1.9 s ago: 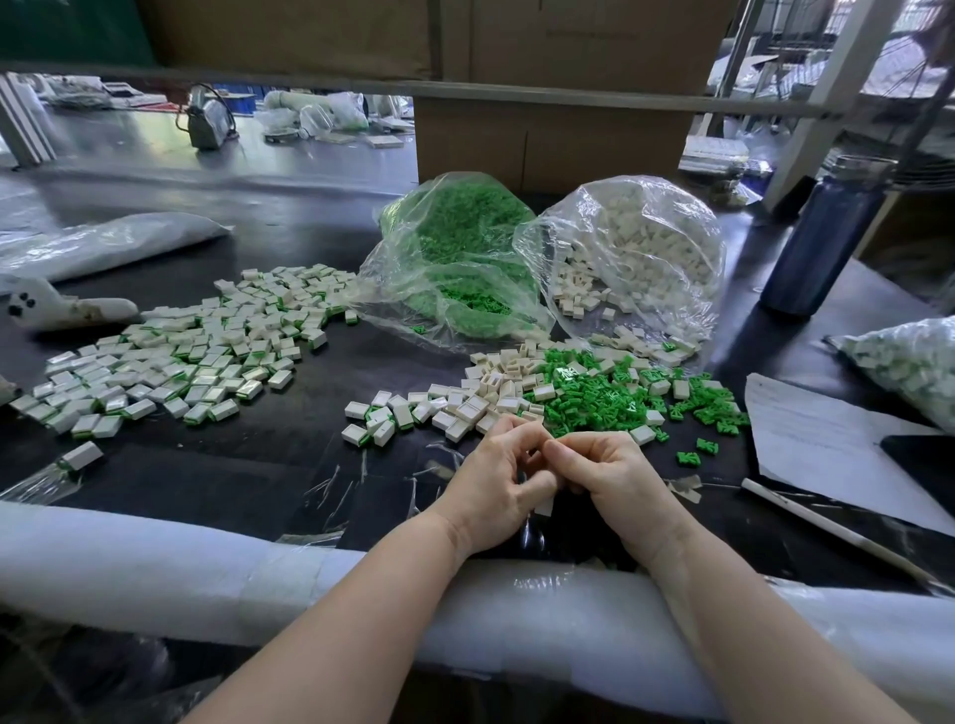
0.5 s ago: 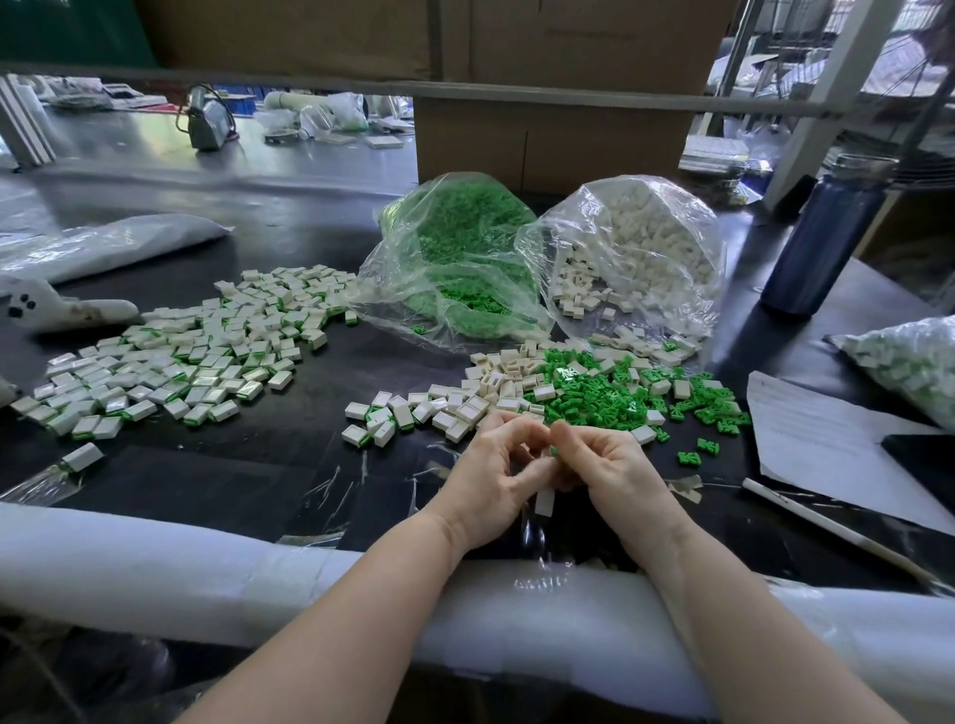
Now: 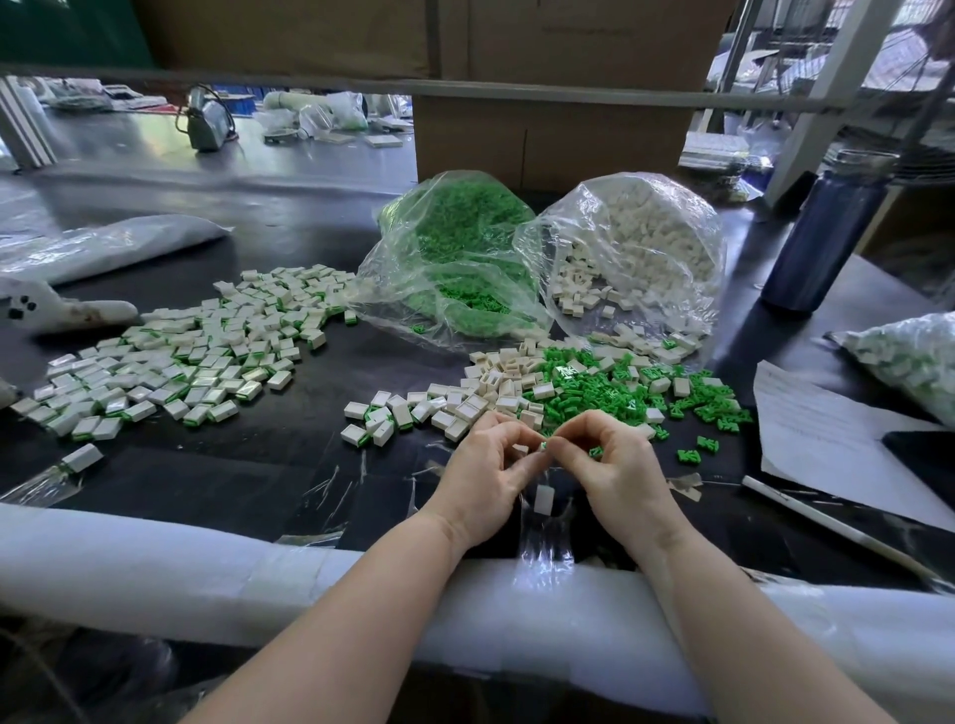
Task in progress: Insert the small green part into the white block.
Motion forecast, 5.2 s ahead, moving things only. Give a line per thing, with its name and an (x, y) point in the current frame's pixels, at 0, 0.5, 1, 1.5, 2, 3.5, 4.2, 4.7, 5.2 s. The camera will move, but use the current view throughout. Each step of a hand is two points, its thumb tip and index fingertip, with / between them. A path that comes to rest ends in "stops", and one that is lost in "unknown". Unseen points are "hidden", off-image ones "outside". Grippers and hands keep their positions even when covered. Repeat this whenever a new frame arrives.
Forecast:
white block with green insert: (540, 448) (446, 412) (423, 436) (399, 460) stops
white block: hidden (517, 445) (517, 445) (521, 447) (526, 461) (535, 459) (536, 453) stops
small green part: hidden hidden (592, 450) (596, 447) (603, 448) (544, 450) stops
left hand: (551, 451)/(548, 448) (451, 404)/(458, 391) (440, 418)/(412, 398) (521, 440)/(527, 418) (537, 450)/(531, 440) (539, 456)/(547, 446) (549, 468)/(551, 446) (539, 444)/(545, 455) (541, 447)/(550, 454)
right hand: (544, 441)/(547, 445) (583, 417)/(584, 426) (606, 435)/(595, 429) (597, 443)/(592, 433) (599, 440)/(591, 435) (543, 456)/(543, 447) (550, 449)/(552, 445) (544, 446)/(544, 459) (546, 448)/(541, 450)

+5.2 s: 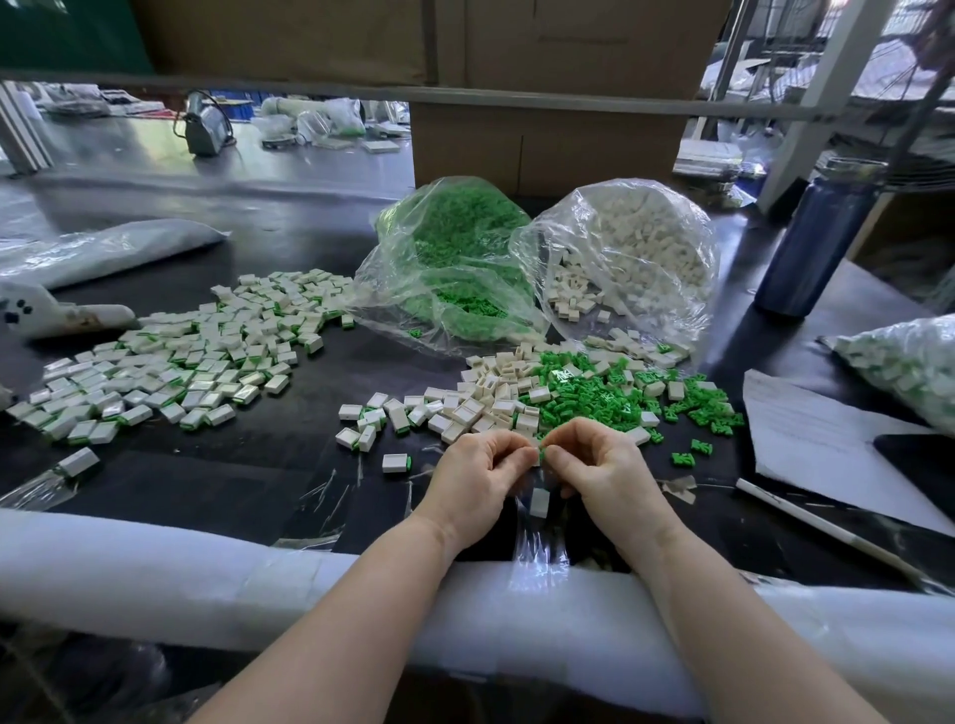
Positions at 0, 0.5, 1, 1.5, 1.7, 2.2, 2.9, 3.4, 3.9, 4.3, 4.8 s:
left hand: (537, 451)/(546, 458) (540, 452)/(538, 446) (538, 456)/(542, 468) (543, 454)/(550, 450) (533, 457)/(542, 454) (551, 462)/(557, 454) (549, 468)/(557, 460) (551, 476)/(558, 466) (546, 473)/(557, 462) (547, 477)/(558, 466) (544, 449)/(538, 446)
right hand: (541, 451)/(537, 454) (548, 446)/(541, 447) (536, 451)/(539, 468) (534, 451)/(540, 456) (533, 453)/(537, 459) (531, 445)/(515, 464) (533, 446)/(516, 465) (535, 454)/(521, 470) (533, 448)/(519, 467) (534, 453)/(519, 470) (538, 440)/(535, 438)

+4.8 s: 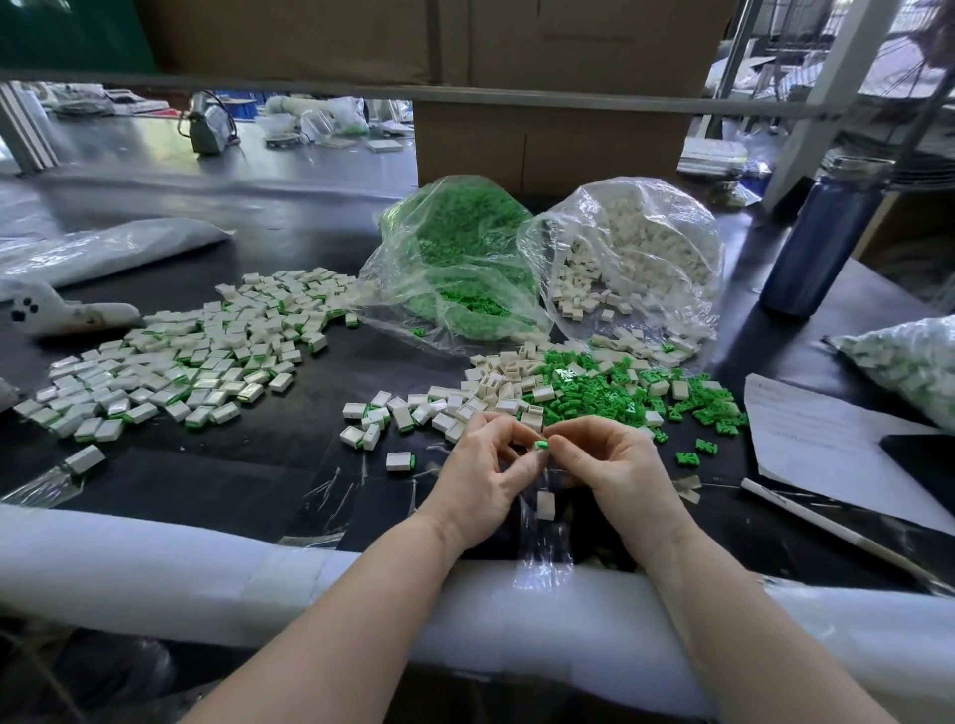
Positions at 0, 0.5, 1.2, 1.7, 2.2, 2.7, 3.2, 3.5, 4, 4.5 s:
white block: (537, 446) (512, 430) (445, 431) (400, 432) stops
white block: hidden (535, 448) (535, 448) (535, 448) (538, 465) (538, 468) (535, 450) (531, 443) (534, 450) (539, 462)
small green part: hidden hidden (612, 447) (612, 447) (609, 445) (605, 447) (573, 445) (549, 443) stops
left hand: (548, 448)/(542, 445) (518, 433)/(522, 420) (447, 424)/(417, 405) (533, 445)/(529, 396) (546, 460)/(542, 440) (539, 464)/(544, 443) (541, 447)/(541, 438) (536, 443)/(537, 435) (542, 449)/(543, 444) (536, 453)/(552, 453)
right hand: (542, 439)/(539, 437) (568, 422)/(568, 434) (625, 435)/(614, 430) (606, 438)/(610, 428) (599, 441)/(606, 433) (597, 444)/(603, 443) (564, 435)/(565, 429) (550, 446)/(554, 433) (541, 452)/(545, 448) (542, 462)/(551, 449)

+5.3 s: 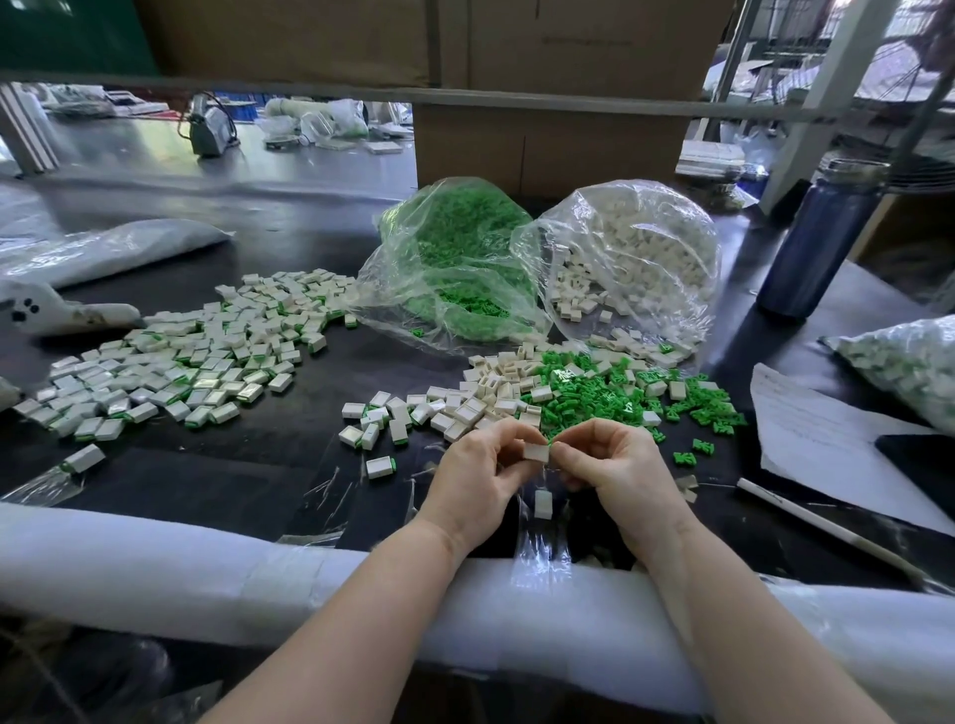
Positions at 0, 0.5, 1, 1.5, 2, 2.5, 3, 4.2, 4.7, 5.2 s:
left hand: (542, 461)/(548, 445) (535, 448)/(541, 460) (541, 445)/(549, 450) (537, 444)/(540, 438) (538, 455)/(543, 456) (540, 457)/(546, 459) (541, 455)/(547, 457) (545, 473)/(561, 464) stops
right hand: (546, 448)/(549, 448) (542, 454)/(544, 464) (547, 451)/(546, 439) (545, 444)/(547, 443) (545, 455)/(546, 464) (545, 455)/(548, 466) (540, 457)/(546, 465) (532, 458)/(518, 466) (537, 452)/(518, 461) (533, 457)/(523, 470)

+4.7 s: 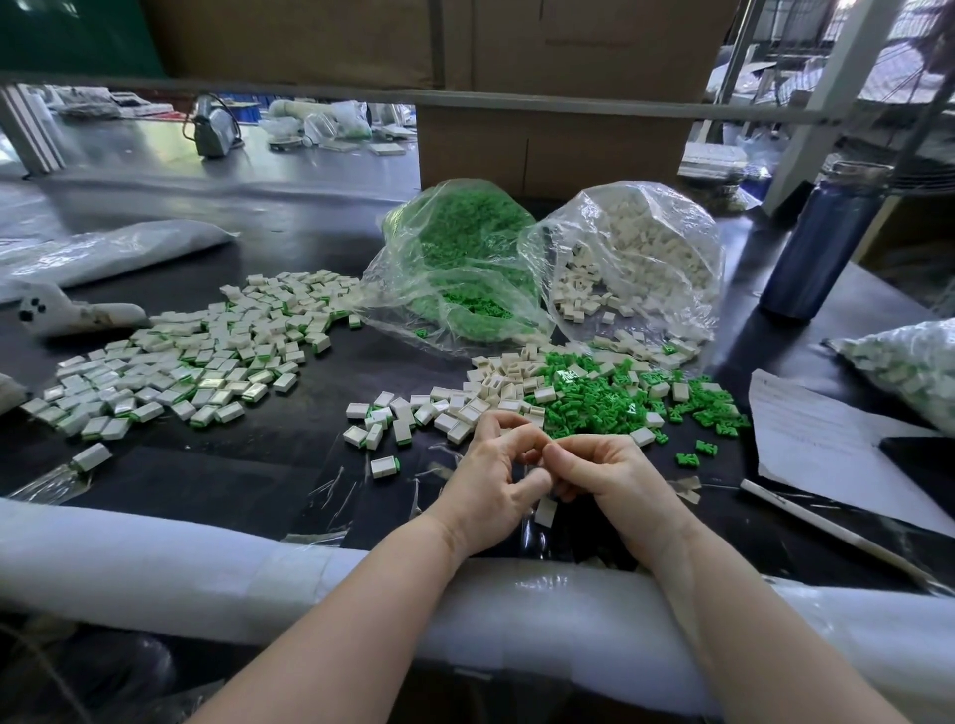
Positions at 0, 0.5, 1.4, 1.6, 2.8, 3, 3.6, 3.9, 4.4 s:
white block: hidden hidden (523, 441) (452, 419) (424, 441) stops
white block with green insert: (545, 512) (545, 512) (545, 512) (545, 512) (559, 460) (559, 458) (545, 454) (544, 457) (542, 468)
left hand: (546, 469)/(558, 464) (549, 475)/(563, 467) (518, 435)/(524, 421) (454, 413)/(459, 387) (550, 460)/(547, 448) (556, 460)/(550, 448) (533, 441)/(537, 433) (541, 448)/(539, 444) (539, 467)/(531, 468)
right hand: (541, 452)/(521, 462) (537, 458)/(526, 470) (542, 455)/(544, 455) (527, 470)/(536, 465) (560, 446)/(545, 441) (557, 445)/(545, 441) (536, 460)/(534, 446) (536, 466)/(534, 451) (534, 473)/(529, 462)

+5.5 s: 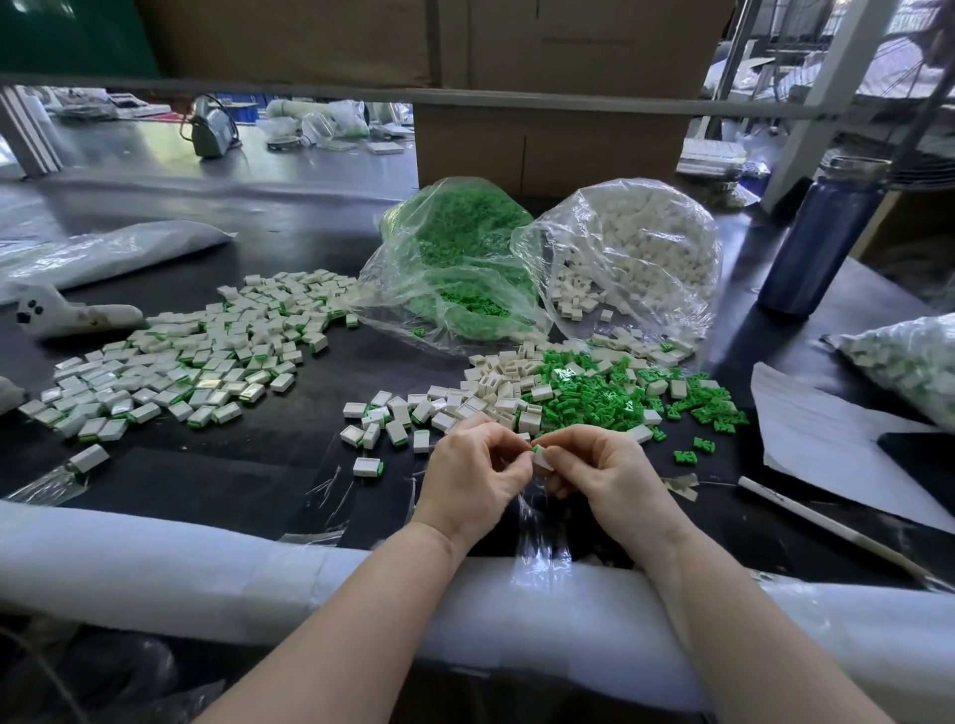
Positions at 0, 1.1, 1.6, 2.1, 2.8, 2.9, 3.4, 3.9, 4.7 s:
white block with green insert: (542, 457) (545, 454) (547, 457) (547, 460) (548, 461) (547, 460) (549, 463) (538, 450) (557, 444)
left hand: (531, 446)/(529, 447) (553, 469)/(539, 447) (553, 468)/(541, 452) (553, 472)/(540, 456) (556, 472)/(544, 457) (556, 470)/(543, 458) (556, 474)/(541, 460) (549, 461)/(531, 453) (545, 455)/(533, 443)
right hand: (540, 452)/(528, 450) (544, 445)/(533, 450) (545, 445)/(531, 452) (543, 448)/(531, 455) (544, 449)/(532, 458) (544, 449)/(533, 460) (546, 448)/(533, 456) (541, 448)/(527, 448) (559, 420)/(541, 461)

